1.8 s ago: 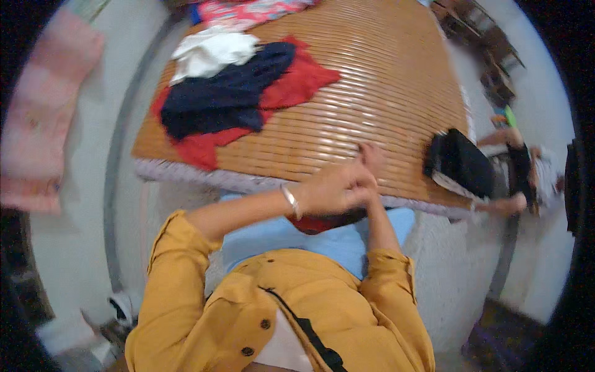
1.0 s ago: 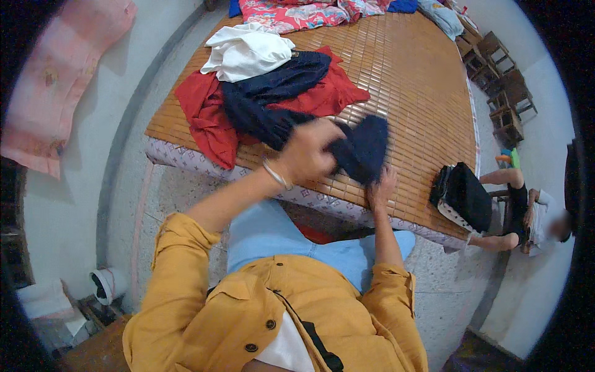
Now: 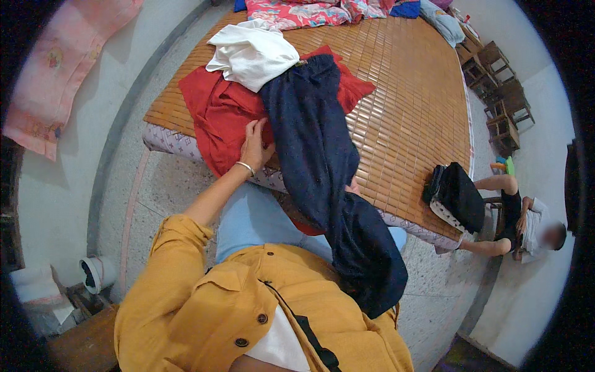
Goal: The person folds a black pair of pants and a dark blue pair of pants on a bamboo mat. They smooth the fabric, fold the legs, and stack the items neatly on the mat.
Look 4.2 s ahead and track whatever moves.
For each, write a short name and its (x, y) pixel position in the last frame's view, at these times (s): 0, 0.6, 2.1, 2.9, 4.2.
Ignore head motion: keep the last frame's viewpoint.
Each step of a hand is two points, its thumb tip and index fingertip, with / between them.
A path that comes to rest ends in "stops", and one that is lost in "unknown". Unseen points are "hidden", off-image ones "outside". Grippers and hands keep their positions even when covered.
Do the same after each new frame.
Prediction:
dark blue pants: (321, 167) (339, 271) (353, 138) (359, 137) (430, 43)
red garment: (228, 110) (267, 96) (278, 98) stops
left hand: (270, 140)/(265, 118) (272, 96)/(273, 93) (303, 176)/(309, 175) (294, 154)/(306, 132) unknown
right hand: (321, 185)/(320, 178) (372, 231)/(373, 224) (356, 178)/(365, 165) (369, 194)/(363, 173) (539, 113)/(543, 93)

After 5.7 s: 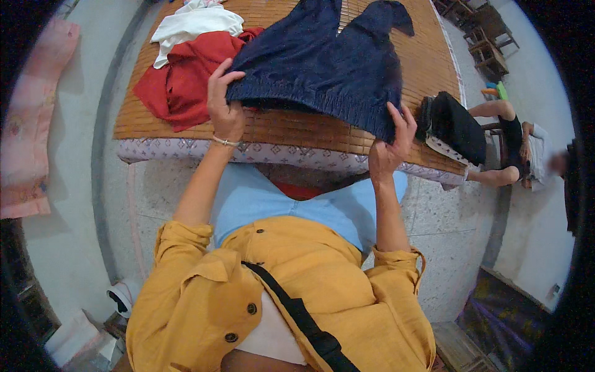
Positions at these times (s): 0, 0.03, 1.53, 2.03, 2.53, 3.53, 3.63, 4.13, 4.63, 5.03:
dark blue pants: (321, 70) (321, 72) (302, 98) (284, 110) (267, 117) (255, 120) (252, 118) (257, 126) (261, 116) (290, 98)
left hand: (231, 101)/(242, 79) (229, 104)/(238, 82) (247, 143)/(271, 137) (223, 149)/(222, 134) (208, 169)/(208, 148) (154, 164)/(156, 141) (147, 162)/(147, 140) (149, 149)/(147, 127) (162, 114)/(145, 103) (272, 139)/(269, 114)
right hand: (377, 138)/(386, 107) (379, 139)/(389, 108) (306, 185)/(318, 165) (325, 114)/(320, 99) (276, 92)/(280, 77) (295, 95)/(299, 102) (308, 66)/(315, 75) (325, 81)/(325, 64) (327, 82)/(328, 73) (267, 136)/(263, 127)

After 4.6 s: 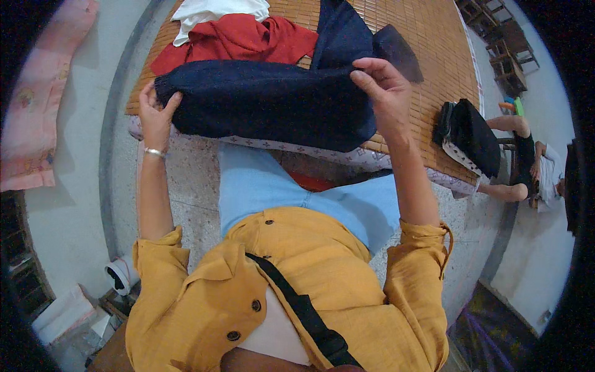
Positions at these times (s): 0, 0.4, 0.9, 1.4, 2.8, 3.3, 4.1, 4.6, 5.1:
dark blue pants: (284, 100) (316, 84) (271, 120) (258, 121) (279, 134) (295, 136) (299, 130) (292, 128) (289, 126)
left hand: (179, 91)/(162, 79) (293, 125)/(293, 99) (198, 119)/(199, 109) (142, 128)/(138, 123) (177, 164)/(178, 159) (194, 136)/(193, 129) (192, 136)/(191, 130) (195, 132)/(192, 124) (196, 128)/(194, 119)
right hand: (355, 73)/(356, 64) (289, 121)/(286, 111) (297, 172)/(304, 140) (415, 117)/(407, 105) (454, 36)/(464, 34) (410, 107)/(418, 106) (400, 99)/(402, 103) (404, 89)/(404, 88) (383, 115)/(390, 117)

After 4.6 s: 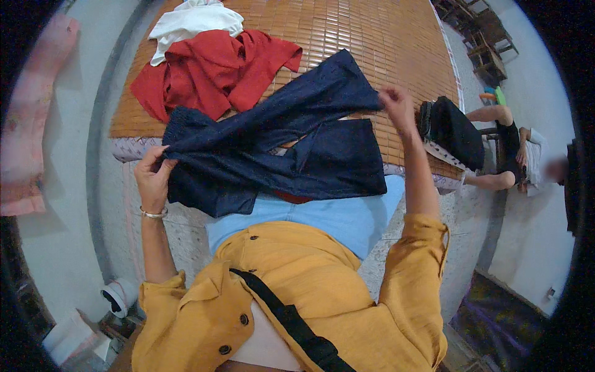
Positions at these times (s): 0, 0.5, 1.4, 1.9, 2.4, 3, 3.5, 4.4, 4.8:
dark blue pants: (270, 144) (267, 142) (253, 135) (266, 131) (265, 135) (266, 141) (269, 131) (265, 130) (262, 124)
left hand: (175, 156)/(172, 148) (176, 152)/(173, 143) (165, 148)/(163, 142) (165, 147)/(163, 141) (168, 146)/(164, 139) (171, 150)/(169, 145) (172, 156)/(170, 151) (175, 160)/(172, 156) (150, 140)/(144, 135)
right hand: (380, 93)/(380, 92) (361, 121)/(368, 122) (432, 127)/(435, 123) (402, 126)/(408, 124) (381, 164)/(386, 151) (449, 115)/(448, 111) (358, 65)/(356, 61) (328, 68)/(326, 64) (344, 64)/(344, 58)

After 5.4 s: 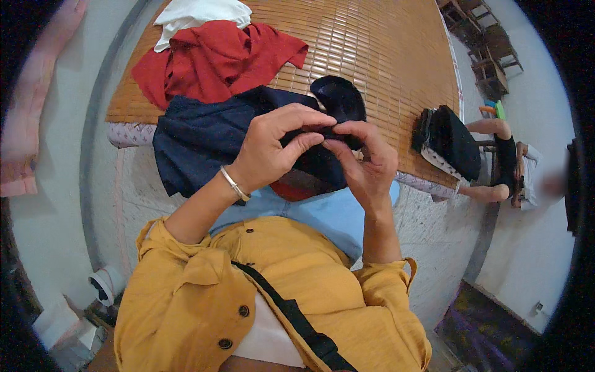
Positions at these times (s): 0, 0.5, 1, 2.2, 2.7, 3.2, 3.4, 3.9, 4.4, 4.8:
dark blue pants: (237, 135) (240, 136) (240, 135) (277, 146) (284, 151) (284, 133) (295, 122) (237, 142) (263, 154) (282, 155)
left hand: (319, 140)/(326, 123) (324, 154)/(328, 146) (322, 151)/(321, 142) (281, 141)/(284, 130) (283, 137)/(282, 124) (287, 160)/(300, 147) (302, 160)/(314, 147) (322, 167)/(325, 154) (213, 151)/(212, 132) (205, 150)/(204, 140)
right hand: (328, 144)/(339, 130) (326, 162)/(344, 153) (330, 162)/(340, 156) (349, 151)/(356, 151) (361, 188)/(343, 145) (375, 150)/(384, 140) (395, 155)/(410, 148) (352, 176)/(356, 160) (471, 168)/(470, 162) (514, 159)/(527, 157)

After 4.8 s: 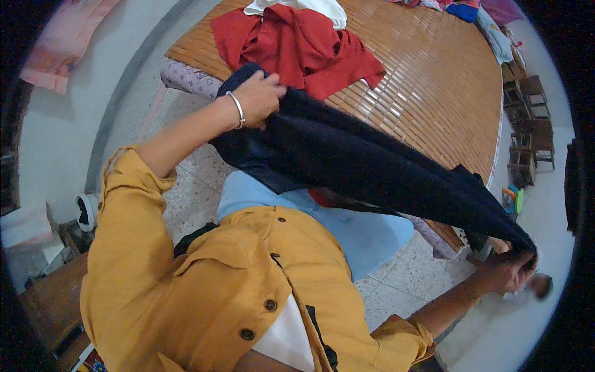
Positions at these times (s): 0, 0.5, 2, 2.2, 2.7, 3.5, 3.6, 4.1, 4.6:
dark blue pants: (344, 158) (460, 41) (345, 94) (321, 115) (326, 104) (325, 105) (329, 104) (344, 106) (345, 113)
left hand: (264, 122)/(266, 113) outside (237, 92)/(253, 85) (250, 121)/(262, 115) (248, 89)/(255, 81) (257, 120)/(262, 115) (256, 118)/(261, 112) (254, 118)/(261, 112) (275, 123)/(272, 114)

